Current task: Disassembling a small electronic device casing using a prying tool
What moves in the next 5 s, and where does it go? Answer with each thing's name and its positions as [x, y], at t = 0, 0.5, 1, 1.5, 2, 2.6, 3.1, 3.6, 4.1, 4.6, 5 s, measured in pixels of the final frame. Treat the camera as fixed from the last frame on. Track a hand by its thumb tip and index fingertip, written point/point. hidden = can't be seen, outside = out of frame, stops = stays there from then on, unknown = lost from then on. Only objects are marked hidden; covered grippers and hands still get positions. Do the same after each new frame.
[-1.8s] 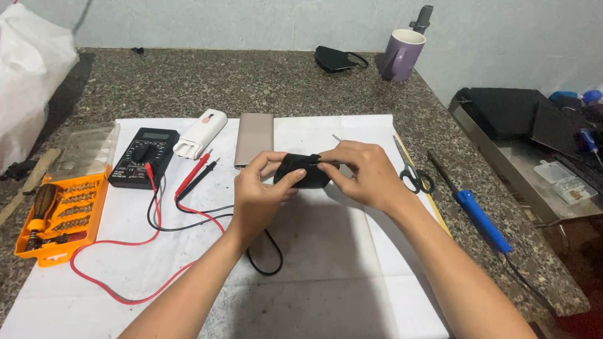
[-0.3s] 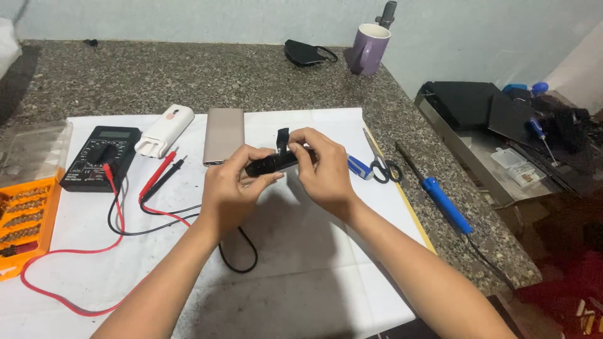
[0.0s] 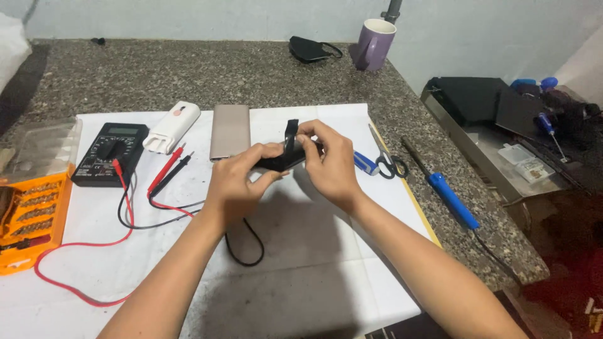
black rectangular power bank: [285, 158] [301, 172] [302, 193] stops
small metal tweezers: [311, 140] [324, 132] [315, 147] [305, 166] hidden hidden [353, 128] [340, 131] [327, 139] stops
long black tape strip: [291, 134] [305, 128] [286, 150] [277, 181] [274, 205] [190, 291] hidden hidden hidden outside hidden
left hand: [289, 171]/[280, 154] [285, 182]/[294, 181] [258, 141]/[261, 134] [265, 170]/[267, 164] [260, 188]/[260, 183] [175, 276]/[168, 285] outside outside outside outside outside
right hand: [302, 136]/[298, 137] [316, 129]/[310, 126] [298, 148]/[291, 147] [289, 177]/[283, 177] [285, 192]/[279, 191] [418, 105]/[399, 133] [380, 108]/[344, 119] [362, 111]/[327, 121] [339, 128]/[313, 129] [322, 130]/[307, 131] [305, 140]/[297, 145]

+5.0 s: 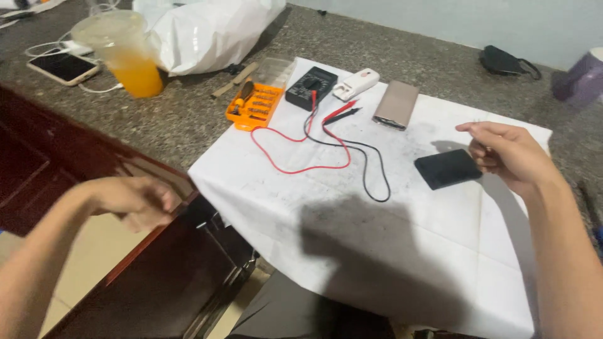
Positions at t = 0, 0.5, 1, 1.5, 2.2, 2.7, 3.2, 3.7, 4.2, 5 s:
black rectangular power bank: [449, 169] [449, 169] [455, 164] [442, 134] [459, 127] [451, 132] [440, 122] [444, 115] [440, 115] [446, 103]
small metal tweezers: [489, 135] [485, 138] [480, 142] [484, 133] [485, 127] [476, 143] [467, 157] [460, 142] [452, 124] [467, 128]
left hand: [167, 222]/[163, 218] [372, 155]/[367, 151] [451, 185]/[443, 156] [442, 140]/[433, 128] [438, 111]/[454, 98] [444, 129]/[434, 116] [432, 87]/[439, 97] [442, 141]/[439, 99] [438, 141]/[431, 98] [425, 86]/[427, 91]
right hand: [470, 129]/[458, 132] [473, 129]/[462, 131] [463, 140]/[454, 143] [468, 133]/[465, 131] [477, 126]/[470, 149] [468, 118]/[458, 148] [467, 121]/[451, 144] [493, 122]/[477, 119] [457, 125]/[451, 125] [456, 130]/[461, 119]

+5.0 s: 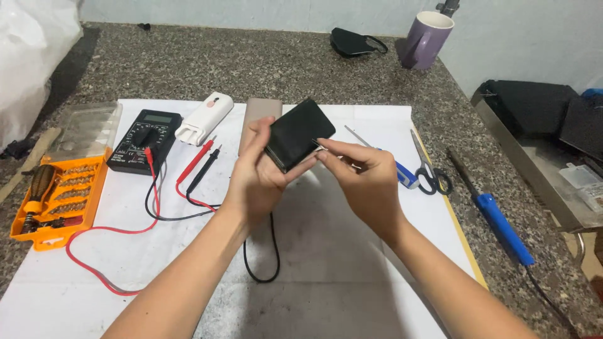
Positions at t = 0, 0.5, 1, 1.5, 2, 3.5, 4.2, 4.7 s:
black rectangular power bank: [298, 135] [291, 146] [273, 135] [275, 135] [274, 136] [280, 138] [279, 140] [284, 139]
small metal tweezers: [332, 153] [330, 153] [323, 161] [328, 163] [327, 165] [317, 154] [315, 159] [318, 154]
left hand: [267, 120]/[276, 120] [284, 130]/[296, 134] [274, 126]/[253, 97] [275, 128]/[256, 99] [276, 127]/[257, 97] [283, 129]/[263, 98] [279, 130]/[265, 99] [284, 130]/[269, 100]
right hand: [323, 157]/[321, 145] [319, 157]/[319, 141] [315, 160]/[312, 151] [319, 158]/[314, 151] [322, 160]/[313, 156] [331, 154]/[320, 156] [318, 161]/[313, 159] [329, 152]/[321, 153]

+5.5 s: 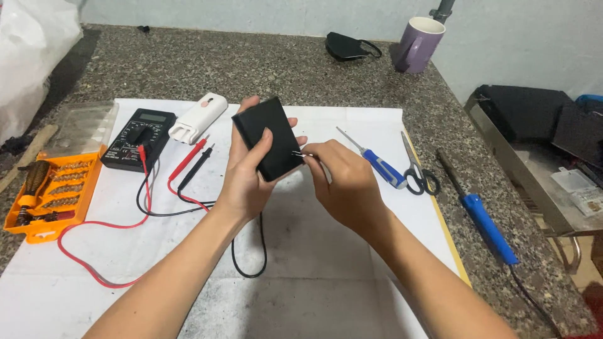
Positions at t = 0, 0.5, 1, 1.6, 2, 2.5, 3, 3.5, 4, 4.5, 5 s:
small metal tweezers: [307, 156] [305, 148] [312, 156] [302, 152] [341, 135] [310, 154] [306, 155] [309, 155] [311, 155] [303, 155] [308, 151]
left hand: [269, 129]/[256, 100] [276, 129]/[259, 99] [267, 128]/[253, 102] [273, 131]/[258, 104] [271, 132]/[256, 106] [269, 133]/[252, 105] [276, 135]/[259, 107] [272, 132]/[255, 107] [268, 131]/[250, 105] [274, 134]/[254, 104] [281, 139]/[260, 107]
right hand: [304, 153]/[301, 154] [323, 147]/[308, 145] [307, 154]/[304, 151] [316, 150]/[303, 152] [345, 134]/[337, 130] [310, 154]/[305, 153] [307, 154]/[304, 155] [324, 143]/[314, 138] [309, 154]/[305, 151] [305, 156]/[304, 154] [310, 150]/[304, 148]

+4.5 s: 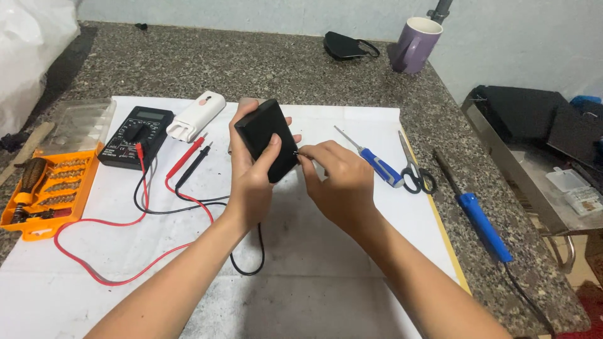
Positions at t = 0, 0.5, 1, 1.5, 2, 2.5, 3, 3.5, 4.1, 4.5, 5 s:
black rectangular power bank: [268, 140] [272, 140] [275, 138] [274, 142] [271, 143] [272, 144] [279, 145] [280, 140] [281, 149] [283, 151] [274, 146]
small metal tweezers: [301, 153] [306, 150] [312, 147] [320, 152] [310, 155] [312, 152] [314, 157] [313, 146] [330, 155] [329, 157] [318, 157]
left hand: [272, 133]/[252, 103] [278, 137]/[258, 105] [281, 135]/[261, 106] [281, 137]/[264, 111] [276, 137]/[261, 109] [282, 140]/[266, 111] [289, 143]/[275, 111] [286, 137]/[269, 109] [285, 140]/[272, 115] [286, 142]/[277, 116] [282, 142]/[268, 112]
right hand: [303, 154]/[302, 153] [308, 148]/[302, 147] [311, 142]/[306, 145] [309, 148]/[303, 152] [307, 154]/[305, 150] [306, 151]/[305, 147] [310, 158]/[309, 154] [311, 141]/[309, 145] [319, 160]/[316, 157] [321, 166]/[317, 161] [313, 159]/[309, 152]

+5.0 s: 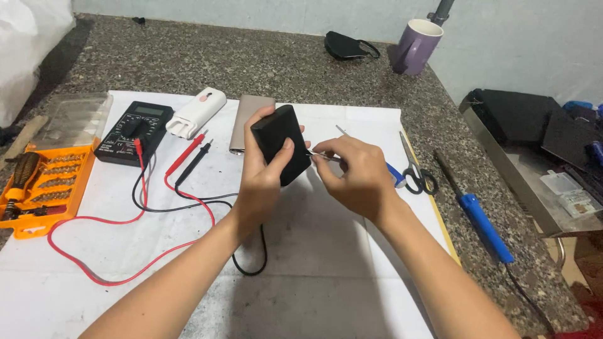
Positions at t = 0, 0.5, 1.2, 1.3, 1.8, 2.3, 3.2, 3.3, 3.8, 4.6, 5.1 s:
black rectangular power bank: [281, 144] [284, 146] [287, 139] [288, 139] [279, 144] [232, 135] [298, 185] stops
small metal tweezers: [323, 156] [318, 156] [338, 139] [340, 141] [336, 144] [377, 131] hidden hidden hidden hidden hidden
short black tape strip: hidden [311, 155] [320, 140] [320, 140] [312, 145] [360, 132] [322, 158] [316, 157] [301, 167] outside outside
left hand: [288, 140]/[274, 110] [292, 143]/[278, 112] [290, 137]/[278, 102] [290, 135]/[277, 104] [242, 115]/[287, 132] [212, 99]/[244, 120] [320, 162]/[311, 135] [339, 183]/[322, 145] [294, 172]/[294, 174] outside outside
right hand: [317, 158]/[313, 151] [316, 156]/[313, 156] [336, 140]/[329, 144] [336, 139]/[330, 141] [328, 144]/[321, 147] [369, 139]/[362, 134] [330, 159]/[318, 162] [327, 160]/[315, 164] [308, 172]/[293, 181] [322, 151]/[315, 158] [311, 160]/[308, 167]

